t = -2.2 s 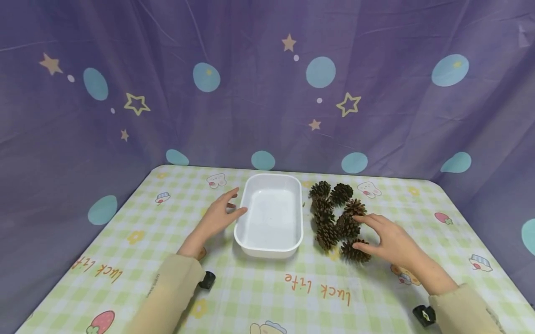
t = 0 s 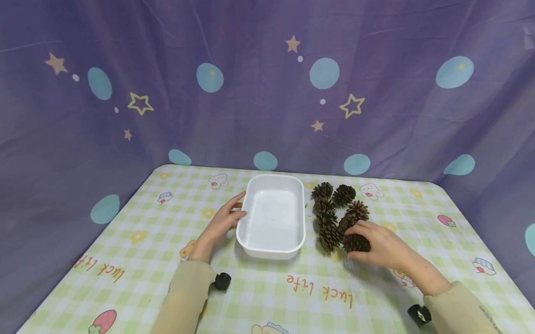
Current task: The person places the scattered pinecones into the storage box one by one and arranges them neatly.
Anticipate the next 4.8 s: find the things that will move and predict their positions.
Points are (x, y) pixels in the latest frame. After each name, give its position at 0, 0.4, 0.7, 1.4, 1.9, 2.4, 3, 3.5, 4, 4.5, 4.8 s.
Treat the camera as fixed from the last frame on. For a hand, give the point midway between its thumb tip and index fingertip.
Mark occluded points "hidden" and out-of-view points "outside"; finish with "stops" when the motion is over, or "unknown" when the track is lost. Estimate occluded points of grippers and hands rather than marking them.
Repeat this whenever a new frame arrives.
brown pinecone: (356, 244) (353, 233) (346, 225) (327, 210) (315, 200) (301, 193) (287, 191) (280, 191) (274, 191) (268, 192) (266, 192)
right hand: (336, 244) (333, 233) (326, 224) (309, 210) (298, 200) (286, 192) (273, 189) (267, 187) (262, 186) (258, 189) (258, 188)

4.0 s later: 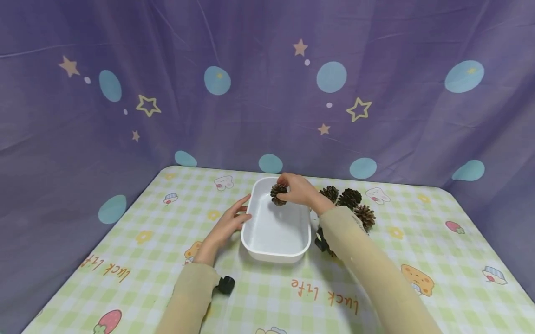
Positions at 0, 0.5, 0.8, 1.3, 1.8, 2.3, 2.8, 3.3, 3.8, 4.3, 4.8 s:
right hand: (268, 189) (264, 191) (263, 190) (263, 190) (270, 189) (278, 191) (291, 198) (308, 208) (324, 212) (324, 217) (323, 218)

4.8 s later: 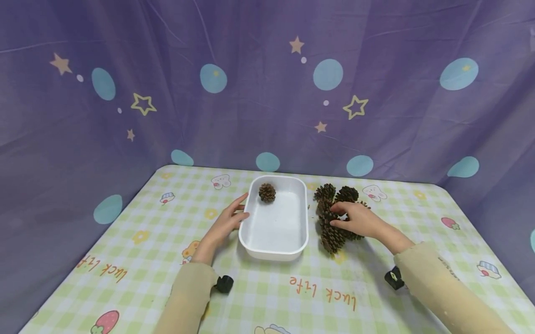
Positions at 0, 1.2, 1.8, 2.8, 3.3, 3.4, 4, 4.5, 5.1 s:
brown pinecone: (329, 221) (329, 217) (327, 213) (327, 206) (325, 202) (324, 201) (317, 196) (308, 193) (295, 191)
right hand: (320, 216) (319, 213) (316, 209) (311, 203) (308, 198) (307, 198) (300, 193) (291, 191) (280, 189)

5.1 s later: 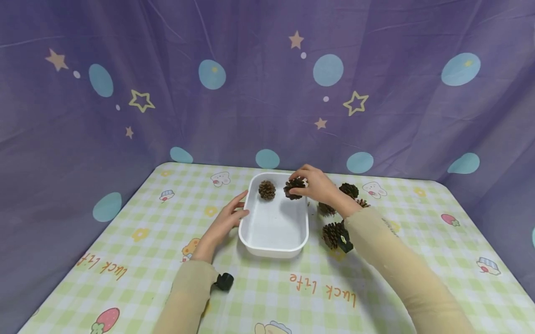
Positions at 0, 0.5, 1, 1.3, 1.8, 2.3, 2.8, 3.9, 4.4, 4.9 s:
right hand: (280, 186) (277, 185) (275, 187) (274, 189) (273, 192) (273, 190) (276, 187) (302, 195) (324, 195) (340, 196)

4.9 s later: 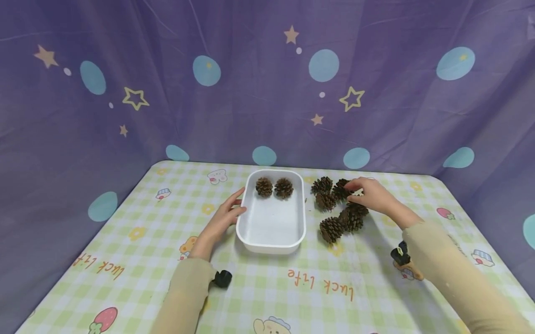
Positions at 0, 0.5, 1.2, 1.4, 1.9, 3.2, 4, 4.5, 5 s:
brown pinecone: (358, 208) (358, 208) (358, 204) (358, 204) (359, 204) (354, 191) (336, 186) (313, 185) (292, 188)
right hand: (337, 193) (344, 197) (345, 200) (344, 200) (344, 200) (337, 187) (317, 183) (295, 181) (274, 185)

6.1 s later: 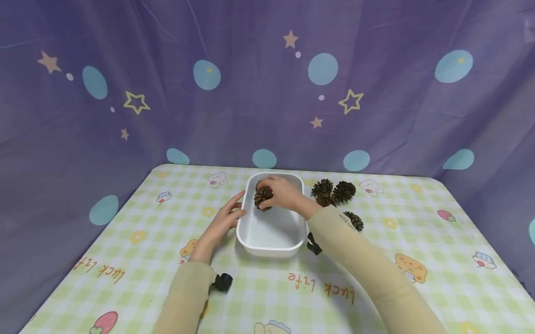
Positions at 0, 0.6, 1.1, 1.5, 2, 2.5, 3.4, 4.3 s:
right hand: (250, 197) (245, 201) (250, 197) (263, 195) (288, 189) (314, 194) (340, 210) (339, 220)

